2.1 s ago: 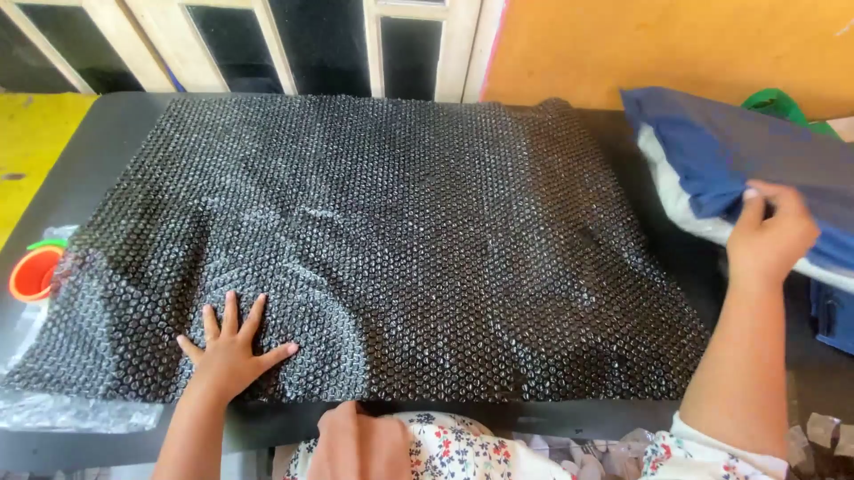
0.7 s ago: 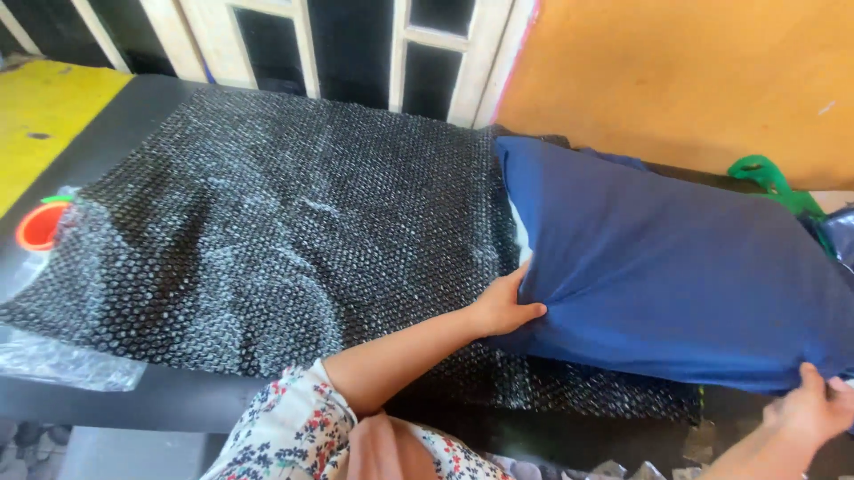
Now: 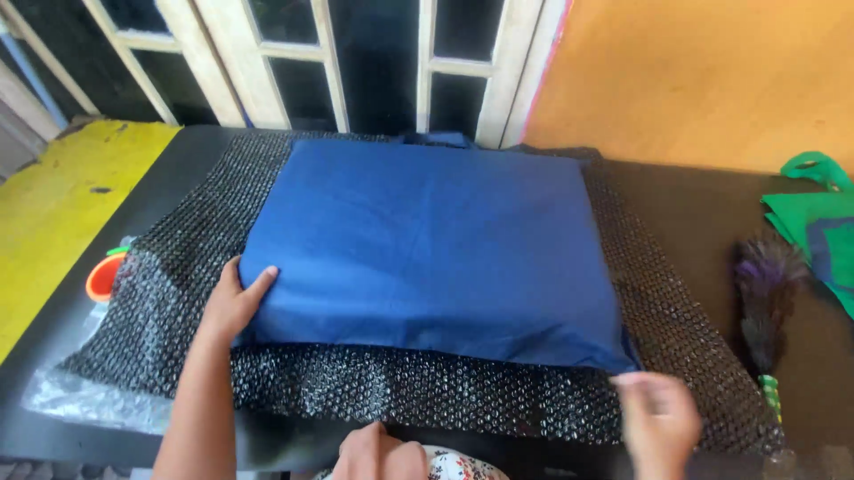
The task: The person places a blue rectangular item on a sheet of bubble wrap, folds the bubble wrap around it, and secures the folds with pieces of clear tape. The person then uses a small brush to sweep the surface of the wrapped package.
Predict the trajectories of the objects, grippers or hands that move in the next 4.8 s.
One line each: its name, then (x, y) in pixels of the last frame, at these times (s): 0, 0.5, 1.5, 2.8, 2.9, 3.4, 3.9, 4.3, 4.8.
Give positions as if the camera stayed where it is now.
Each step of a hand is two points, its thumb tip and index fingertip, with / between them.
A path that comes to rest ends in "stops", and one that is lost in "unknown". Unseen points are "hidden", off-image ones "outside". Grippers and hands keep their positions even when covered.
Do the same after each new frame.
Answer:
blue fabric bag: (434, 251) (428, 248) (423, 250) (427, 253) (425, 251) (427, 245) (434, 250) (428, 247) (452, 248)
black bubble wrap sheet: (414, 380) (412, 384) (428, 381) (469, 395) (448, 391) (448, 391) (448, 391) (381, 407) (336, 383)
left hand: (271, 269)/(242, 256) (277, 273)/(244, 258) (272, 272)/(236, 259) (272, 275)/(240, 263) (273, 274)/(239, 261) (271, 265)/(237, 243) (250, 292)/(221, 261) (141, 340)/(91, 362) (154, 350)/(105, 353)
right hand: (628, 379)/(629, 379) (669, 311)/(664, 317) (648, 256)/(647, 234) (822, 396)/outside (811, 362)/outside (589, 285)/(600, 266) (611, 295)/(627, 278) (406, 347)/(402, 299) (349, 296)/(319, 291)

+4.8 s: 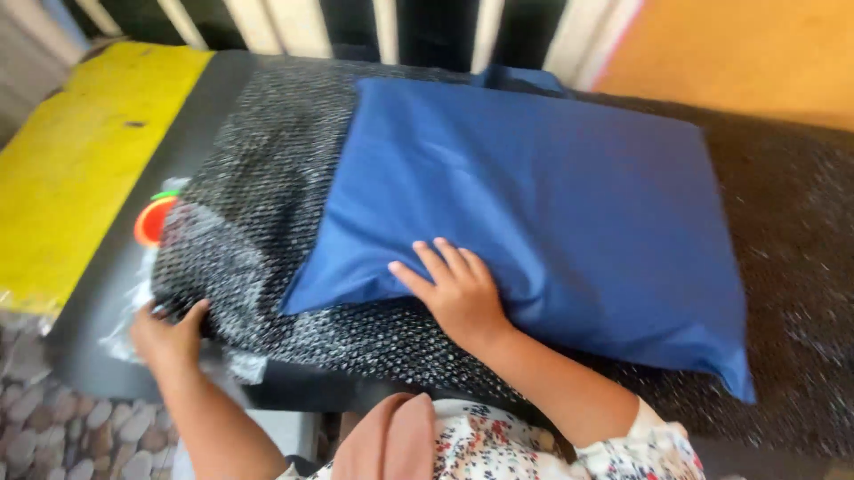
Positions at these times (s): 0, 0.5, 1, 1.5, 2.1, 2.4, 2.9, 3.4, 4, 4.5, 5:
blue fabric bag: (534, 220) (546, 216) (579, 221) (579, 221) (579, 221) (579, 221) (579, 221) (579, 221) (579, 221) (579, 221) hidden
black bubble wrap sheet: (374, 333) (379, 330) (418, 329) (371, 253) (380, 243) (385, 230) (409, 211) (394, 215) (752, 298) (747, 281) (537, 232)
left hand: (207, 303)/(160, 303) (181, 298)/(164, 304) (374, 288)/(355, 274) (428, 341)/(439, 335) (350, 88)/(340, 102) (380, 59)/(370, 67) (457, 28)/(454, 40) (427, 212)/(422, 163) (425, 209)/(424, 166) (431, 214)/(427, 170) (432, 215)/(432, 172)
right hand: (425, 272)/(393, 266) (437, 286)/(410, 261) (446, 278)/(452, 236) (424, 286)/(417, 259) (445, 268)/(446, 241) (450, 261)/(450, 236) (452, 256)/(452, 243) (450, 269)/(450, 247) outside (801, 218)/(809, 199) (455, 276)/(474, 218)

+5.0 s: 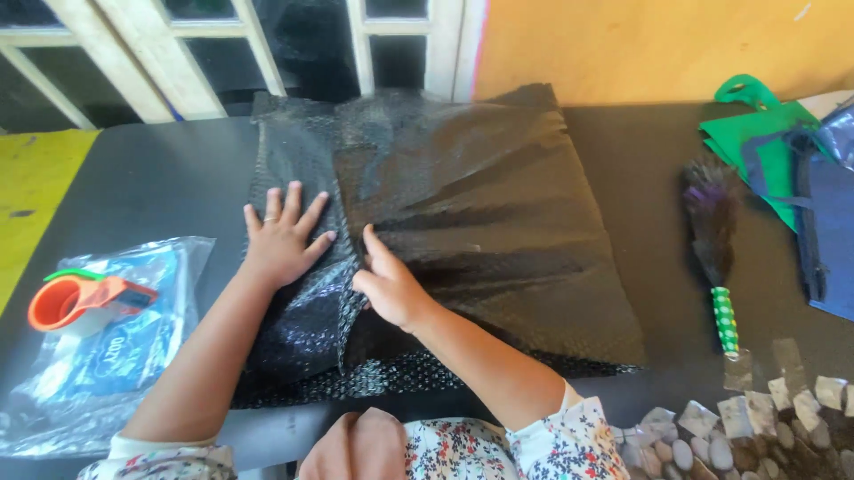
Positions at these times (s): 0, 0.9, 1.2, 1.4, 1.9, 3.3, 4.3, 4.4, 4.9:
black bubble wrap sheet: (440, 233) (428, 240) (427, 238) (428, 239) (428, 236) (355, 245) stops
left hand: (331, 235)/(324, 197) (326, 211)/(316, 216) (323, 214)/(310, 224) (326, 215)/(311, 223) (325, 218)/(313, 222) (339, 259)/(321, 209) outside outside outside
right hand: (354, 283)/(366, 229) (449, 374)/(437, 311) (439, 343)/(430, 322) (444, 324)/(436, 320) (458, 301)/(471, 275) (397, 300)/(393, 271) (366, 292)/(366, 255) stops

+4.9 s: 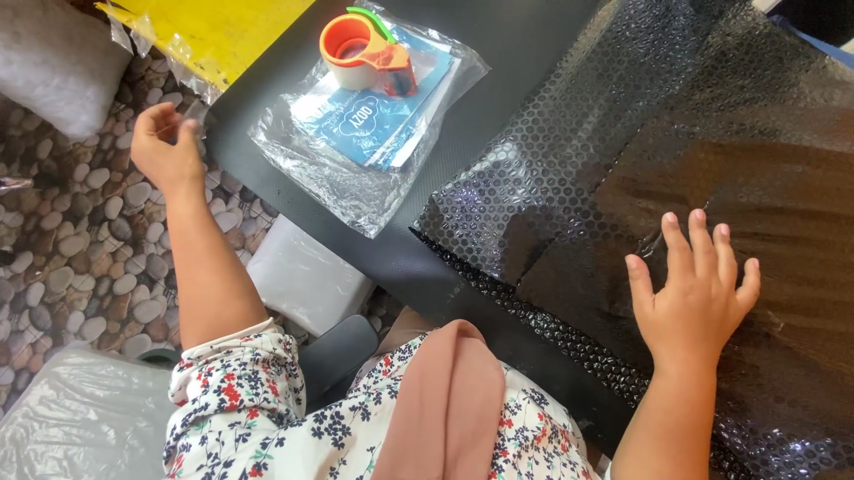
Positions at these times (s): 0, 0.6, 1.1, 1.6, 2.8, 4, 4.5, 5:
black bubble wrap sheet: (681, 200) (681, 200) (681, 200) (681, 200) (746, 259) (760, 235) (774, 227) (802, 224)
piece of clear tape: (195, 117) (390, 119) (641, 120) (679, 87) (667, 110) stops
left hand: (191, 123)/(177, 106) (96, 99)/(84, 87) (611, 118)/(638, 53) (650, 116)/(675, 65) (611, 187)/(609, 130) (634, 328)/(673, 300) (697, 289)/(694, 284) (688, 374)/(706, 374)
right hand: (634, 258)/(669, 221) (630, 260)/(668, 223) (626, 258)/(667, 220) (627, 259)/(667, 220) (606, 367)/(615, 339) (740, 325)/(734, 322) (654, 352)/(666, 338) (691, 323)/(741, 290)

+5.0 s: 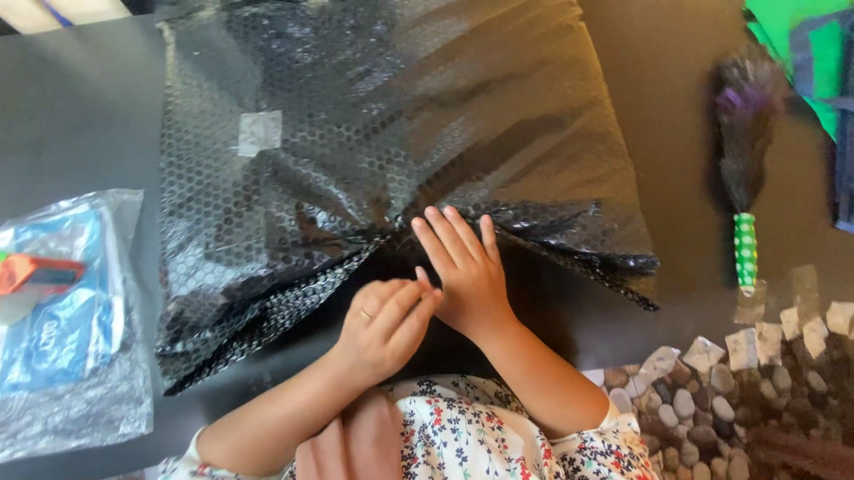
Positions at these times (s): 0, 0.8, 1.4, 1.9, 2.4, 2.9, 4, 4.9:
black bubble wrap sheet: (400, 147) (416, 153) (397, 154) (399, 151) (404, 156) (409, 162) (438, 155) (430, 143)
piece of clear tape: (659, 364) (659, 364) (621, 341) (407, 234) (407, 240) (481, 241) stops
left hand: (436, 308)/(440, 300) (408, 268)/(401, 240) (407, 269)/(408, 240) (396, 271)/(396, 247) (400, 271)/(393, 253) (180, 305)/(133, 280) (321, 400)/(277, 401) (292, 352)/(298, 323)
right hand: (421, 262)/(414, 220) (724, 375)/(728, 381) (614, 361)/(631, 357) (413, 239)/(424, 229) (396, 251)/(397, 235) (409, 248)/(414, 203) (353, 379)/(326, 373) (280, 336)/(288, 344)

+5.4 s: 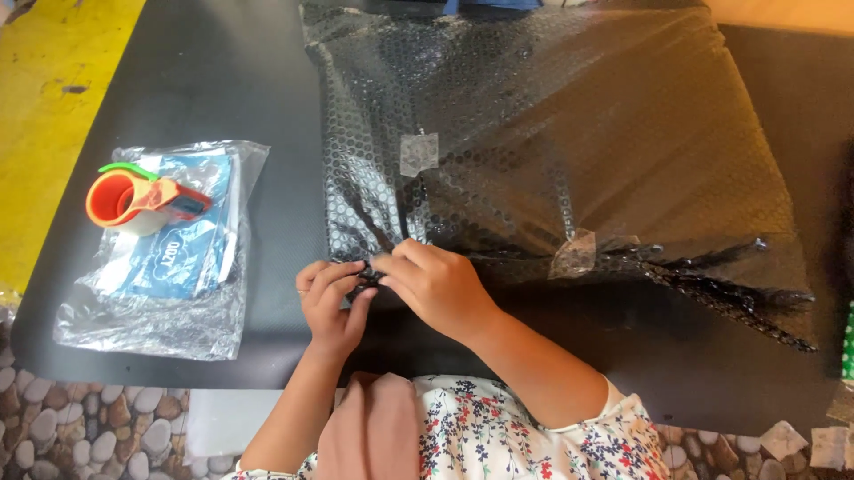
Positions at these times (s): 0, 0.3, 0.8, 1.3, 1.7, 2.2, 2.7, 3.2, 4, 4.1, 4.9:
black bubble wrap sheet: (547, 153) (542, 165) (516, 182) (529, 189) (550, 170) (540, 161) (533, 162) (537, 164) (517, 164) (505, 172) (479, 180)
piece of clear tape: (782, 440) (782, 440) (782, 440) (815, 431) (414, 341) (380, 291) (376, 285) (372, 282) (321, 202) stops
left hand: (376, 289)/(362, 281) (366, 284)/(359, 275) (359, 275)/(348, 275) (366, 280)/(361, 276) (372, 280)/(362, 265) (375, 281)/(367, 272) (373, 281)/(367, 274) (375, 285)/(369, 276) (342, 255)/(342, 233) (293, 224)/(306, 207) (481, 337)/(494, 306)
right hand: (379, 271)/(380, 267) (466, 310)/(468, 296) outside/(801, 479) (816, 442)/(814, 449) (421, 335)/(430, 332) (389, 276)/(391, 277) (390, 274)/(394, 264) (380, 290)/(371, 258) (689, 319)/(710, 298) (722, 336)/(751, 315) (643, 386)/(651, 381)

